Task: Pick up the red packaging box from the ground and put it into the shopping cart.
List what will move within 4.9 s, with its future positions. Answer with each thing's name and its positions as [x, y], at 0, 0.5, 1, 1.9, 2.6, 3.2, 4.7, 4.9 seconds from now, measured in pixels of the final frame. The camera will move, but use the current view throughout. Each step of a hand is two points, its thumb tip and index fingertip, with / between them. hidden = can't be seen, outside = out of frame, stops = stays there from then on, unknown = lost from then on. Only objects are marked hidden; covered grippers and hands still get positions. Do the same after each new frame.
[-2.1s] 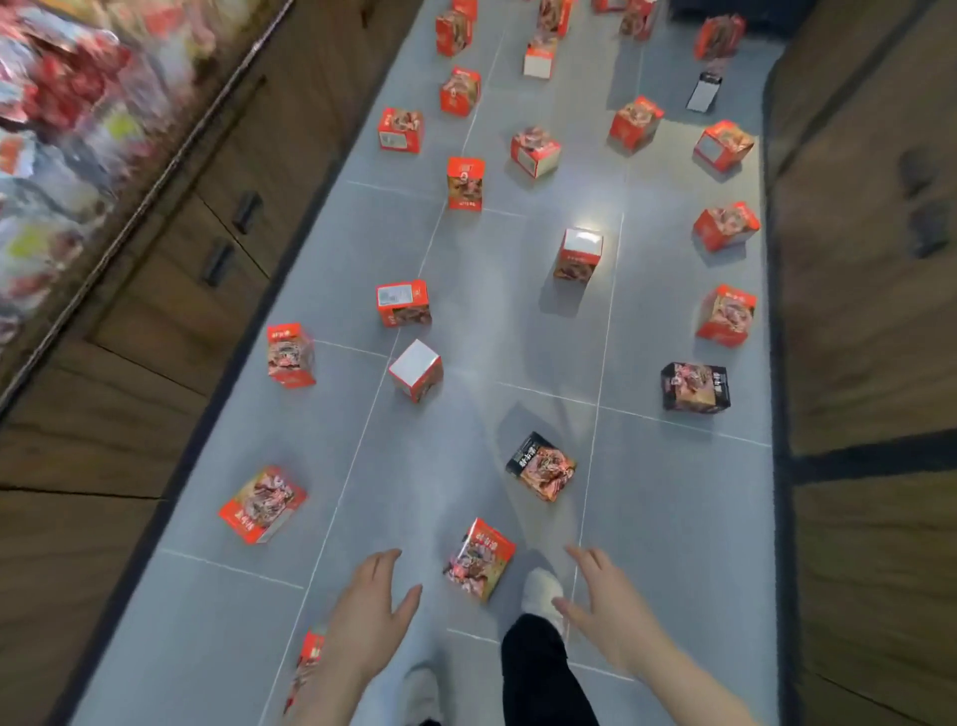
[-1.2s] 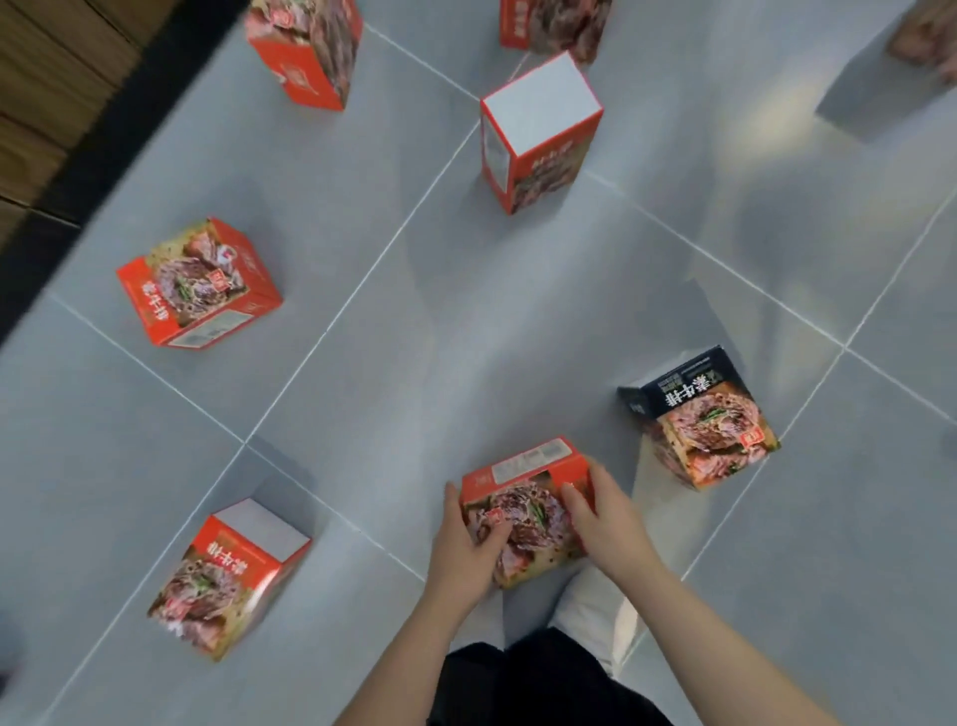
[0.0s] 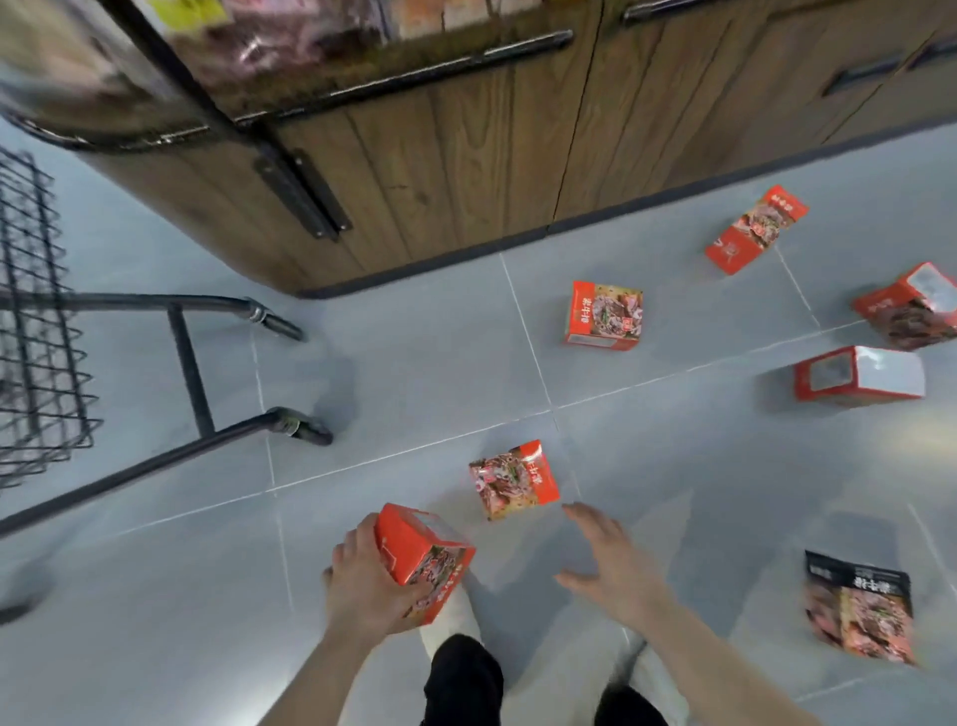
red packaging box: [422, 561] [397, 512] [336, 506] hidden hidden outside outside outside
red packaging box: [514, 479] [512, 479] [454, 469] hidden hidden outside outside outside
left hand: [436, 577]/[375, 511] [415, 529]/[370, 497] [367, 514]/[315, 480] unknown
right hand: [554, 571]/[563, 499] [507, 533]/[470, 473] [476, 521]/[447, 453] unknown

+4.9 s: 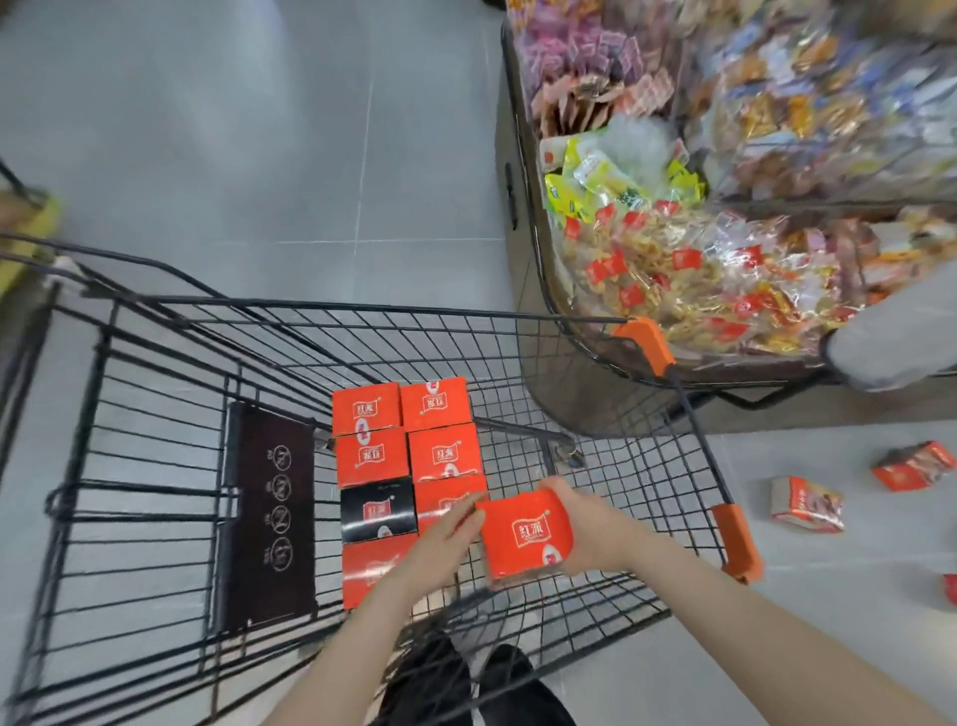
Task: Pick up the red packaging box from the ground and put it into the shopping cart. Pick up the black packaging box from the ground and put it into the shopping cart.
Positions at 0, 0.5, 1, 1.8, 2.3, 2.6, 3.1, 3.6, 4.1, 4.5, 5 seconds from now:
red packaging box: [525, 534] [454, 567] [463, 560] stops
left hand: [487, 512]/[491, 491] [378, 586]/[382, 511] [384, 555]/[386, 497] outside outside outside outside outside outside outside outside
right hand: [545, 576]/[534, 488] [474, 585]/[479, 520] [476, 561]/[482, 508] outside outside outside outside outside outside outside outside

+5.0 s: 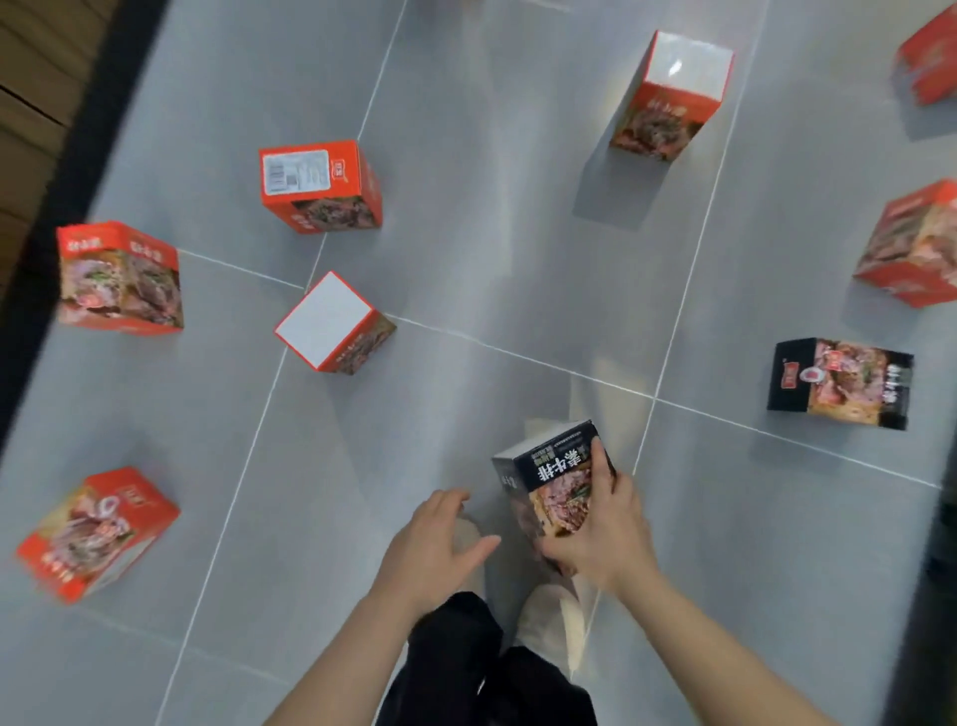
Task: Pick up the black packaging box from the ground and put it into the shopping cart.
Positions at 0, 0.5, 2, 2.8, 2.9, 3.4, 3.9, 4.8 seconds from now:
black packaging box: [556, 486] [501, 473] outside [49, 712] outside hidden hidden hidden
red packaging box: [97, 533] [97, 533] [97, 533] [80, 536] [53, 556] hidden hidden hidden
left hand: [498, 530]/[473, 485] [517, 516]/[409, 426] outside outside outside unknown
right hand: [540, 539]/[604, 433] [565, 619]/[588, 366] outside [90, 584]/[14, 566] [51, 607]/outside unknown

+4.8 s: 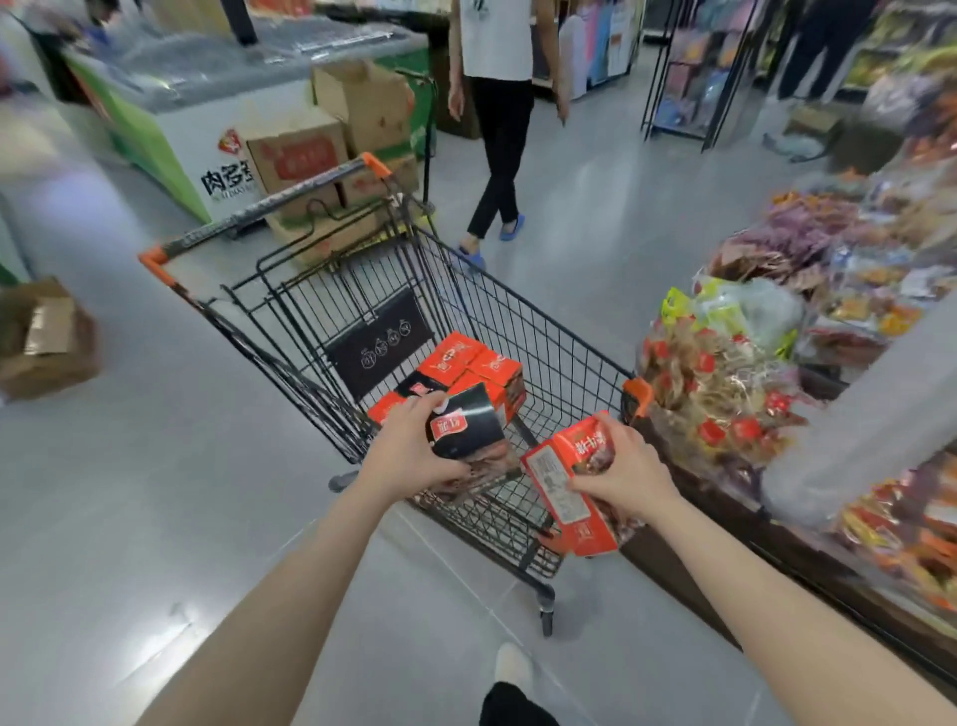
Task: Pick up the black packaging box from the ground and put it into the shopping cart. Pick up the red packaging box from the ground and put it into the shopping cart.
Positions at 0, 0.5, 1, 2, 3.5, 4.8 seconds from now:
black packaging box: [470, 434] [506, 377] [545, 376] [531, 381] [531, 381] hidden
red packaging box: [583, 486] [619, 404] [631, 391] [594, 378] [505, 402] hidden
left hand: [468, 469]/[446, 396] [496, 392]/[495, 340] [531, 393]/[544, 362] [591, 359]/[597, 363] [454, 395]/[478, 382] outside
right hand: [565, 483]/[594, 413] [600, 394]/[639, 353] [611, 388]/[671, 369] [570, 374]/[626, 352] [496, 438]/[510, 411] outside

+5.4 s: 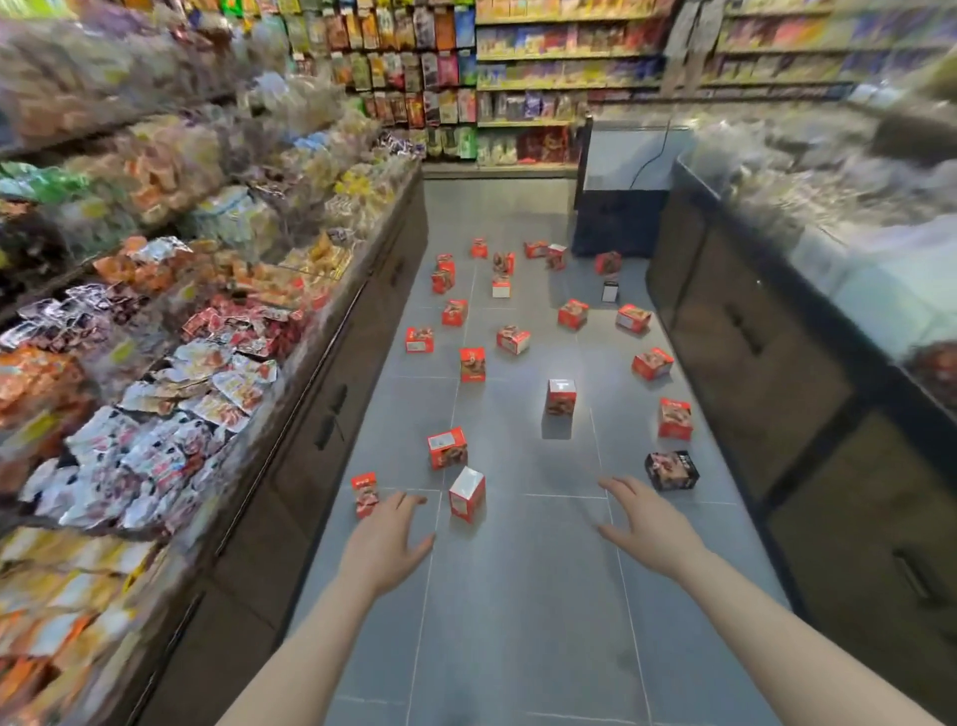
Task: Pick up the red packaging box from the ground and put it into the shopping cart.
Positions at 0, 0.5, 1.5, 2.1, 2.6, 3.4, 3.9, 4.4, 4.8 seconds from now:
red box with white bottom: [467, 493] [467, 493] [467, 493] [473, 494] [481, 509] [427, 431] [459, 466] [494, 652] outside
red packaging box: [447, 448] [447, 448] [447, 448] [447, 448] [441, 445] [417, 349] [439, 364] [426, 489] [326, 684]
left hand: [435, 535]/[425, 502] [478, 415]/[473, 397] [441, 370]/[430, 385] [471, 461]/[445, 461] [476, 482]/[452, 481] [454, 378]/[420, 393] [484, 383]/[458, 424] [518, 529]/[493, 617] outside
right hand: [598, 523]/[600, 479] [595, 419]/[598, 393] [495, 345]/[486, 338] [465, 428]/[449, 420] [459, 445]/[438, 438] [431, 336]/[402, 337] [447, 352]/[398, 355] [440, 478]/[385, 490] [344, 672]/outside

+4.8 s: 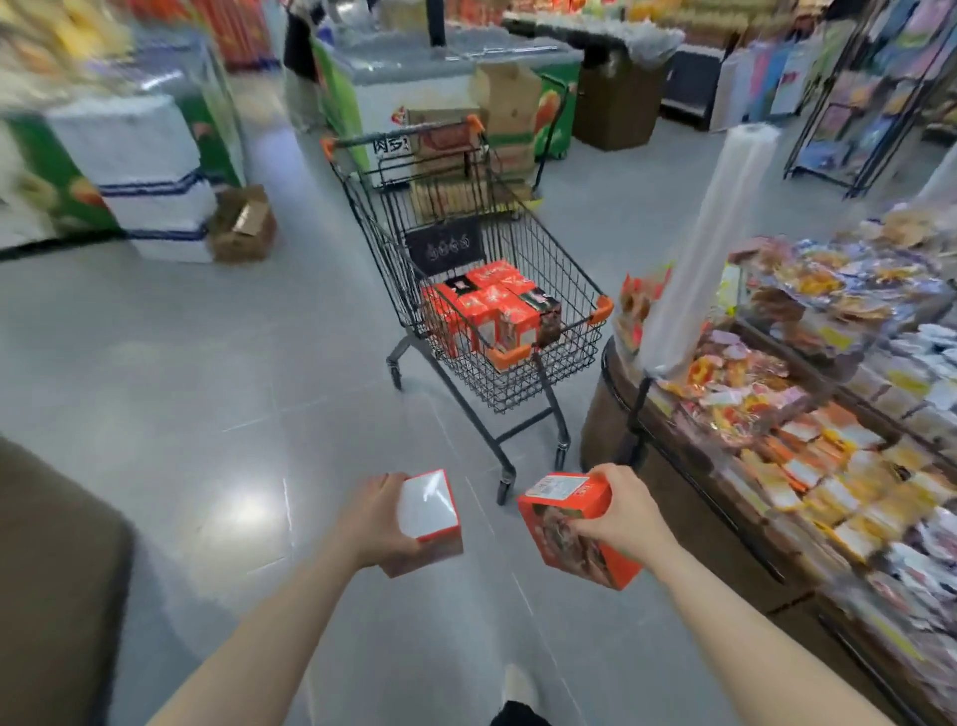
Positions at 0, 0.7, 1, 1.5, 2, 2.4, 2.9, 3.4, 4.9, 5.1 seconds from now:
red box with white bottom: [426, 519] [406, 327] [410, 229] [448, 228] [455, 254] [459, 264] [458, 264] [458, 266] [482, 282] [476, 300]
red packaging box: [579, 527] [507, 302] [487, 274] [499, 277] [486, 284] [492, 316] [488, 325] [490, 319] hidden [489, 284]
left hand: [435, 543]/[413, 481] [406, 340]/[398, 306] [409, 243]/[405, 225] [451, 238]/[446, 227] [447, 260]/[455, 252] [448, 266]/[465, 256] [448, 267]/[464, 257] [447, 271]/[463, 257] [455, 278]/[495, 278] [446, 292]/[475, 289]
right hand: [567, 527]/[587, 476] [503, 302]/[517, 276] [484, 273]/[501, 255] [495, 279]/[511, 269] [479, 284]/[501, 291] [481, 327]/[502, 312] [479, 338]/[511, 328] [479, 329]/[502, 319] [470, 283]/[512, 277] [463, 300]/[501, 295]

